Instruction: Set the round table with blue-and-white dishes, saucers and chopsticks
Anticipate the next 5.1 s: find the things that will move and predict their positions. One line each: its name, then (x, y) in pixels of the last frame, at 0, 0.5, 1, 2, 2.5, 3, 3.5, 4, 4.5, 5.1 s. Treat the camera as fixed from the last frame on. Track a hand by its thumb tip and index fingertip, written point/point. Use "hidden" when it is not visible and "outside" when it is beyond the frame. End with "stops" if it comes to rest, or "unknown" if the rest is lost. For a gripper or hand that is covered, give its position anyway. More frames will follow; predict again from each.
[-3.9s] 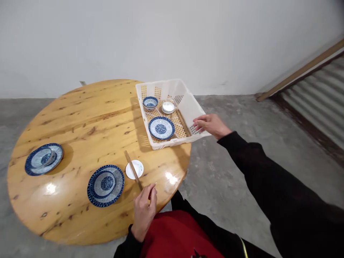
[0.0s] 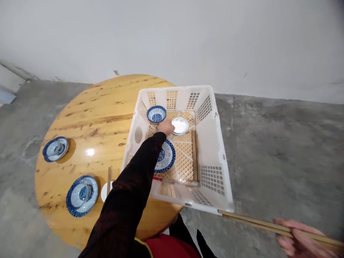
pair of wooden chopsticks: hidden hidden outside outside (20, 229) (9, 221) (33, 190) (51, 172) (55, 169) (60, 166)
small white saucer: (180, 125) (179, 129) outside (12, 247) (53, 181) (63, 168) stops
left hand: (171, 127)/(170, 125) (167, 130)/(166, 139) outside (17, 244)/(14, 256) (57, 180)/(56, 185) (69, 167)/(64, 171) (55, 173)/(54, 178) (45, 187)/(46, 190) (52, 185)/(51, 187) (57, 180)/(55, 182)

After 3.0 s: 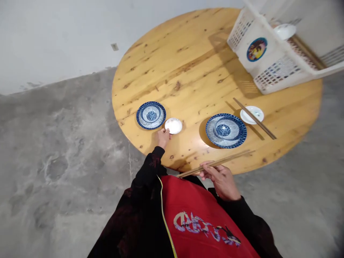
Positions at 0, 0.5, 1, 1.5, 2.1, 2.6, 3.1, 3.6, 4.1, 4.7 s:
pair of wooden chopsticks: (214, 164) (184, 144) (170, 131) (170, 129) stops
left hand: (169, 129)/(169, 133) (168, 135)/(168, 141) (172, 149)/(170, 155) (172, 148)/(170, 151) (172, 143)/(169, 147) (170, 141)/(169, 146) (164, 139)/(163, 145) (165, 150)/(163, 148) stops
right hand: (203, 164)/(202, 166) (174, 148)/(178, 150) (165, 133)/(169, 137) (165, 137)/(168, 142) (166, 135)/(170, 139) (167, 133)/(171, 140) (176, 139)/(177, 144) (173, 144)/(173, 147) stops

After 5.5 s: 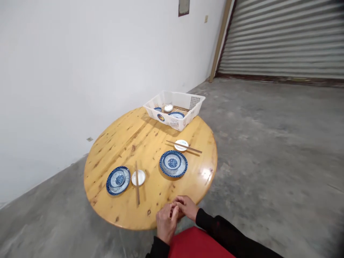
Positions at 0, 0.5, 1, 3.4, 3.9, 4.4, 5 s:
blue-and-white plate: (177, 115) (177, 115) (177, 115) (178, 107) (194, 86) (248, 130) (296, 242)
left hand: (176, 207)/(178, 208) (253, 201)/(249, 205) (255, 151)/(252, 156) (176, 115)/(174, 119) (191, 96)/(194, 98) (249, 146)/(252, 149) outside
right hand: (173, 203)/(175, 206) (260, 195)/(250, 198) (260, 155)/(255, 163) (177, 103)/(181, 103) unknown

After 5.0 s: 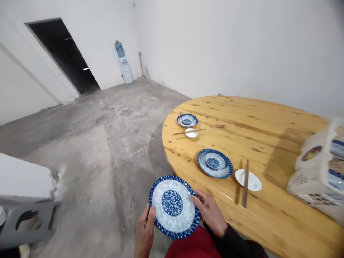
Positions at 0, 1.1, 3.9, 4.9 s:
blue-and-white plate: (173, 206) (142, 121) (216, 102) (220, 103)
left hand: (153, 206)/(158, 206) (134, 115)/(136, 120) (223, 97)/(224, 100) unknown
right hand: (189, 195)/(191, 201) (150, 118)/(150, 122) (208, 104)/(209, 104) (212, 105)/(213, 105)

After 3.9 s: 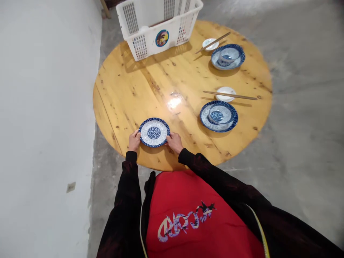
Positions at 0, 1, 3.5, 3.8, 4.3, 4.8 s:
right hand: (166, 137)/(164, 137) (161, 135)/(159, 135) (181, 156)/(180, 155) (222, 167)/(218, 167) (290, 185)/(277, 179) (288, 150)/(278, 149)

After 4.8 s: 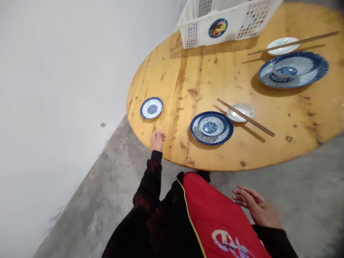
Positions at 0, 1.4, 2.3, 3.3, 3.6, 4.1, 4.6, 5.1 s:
left hand: (159, 131)/(162, 133) (179, 109)/(179, 110) outside outside outside outside unknown
right hand: (239, 190)/(239, 190) outside outside outside outside outside (203, 17)/(203, 23) (200, 26)/(197, 31)

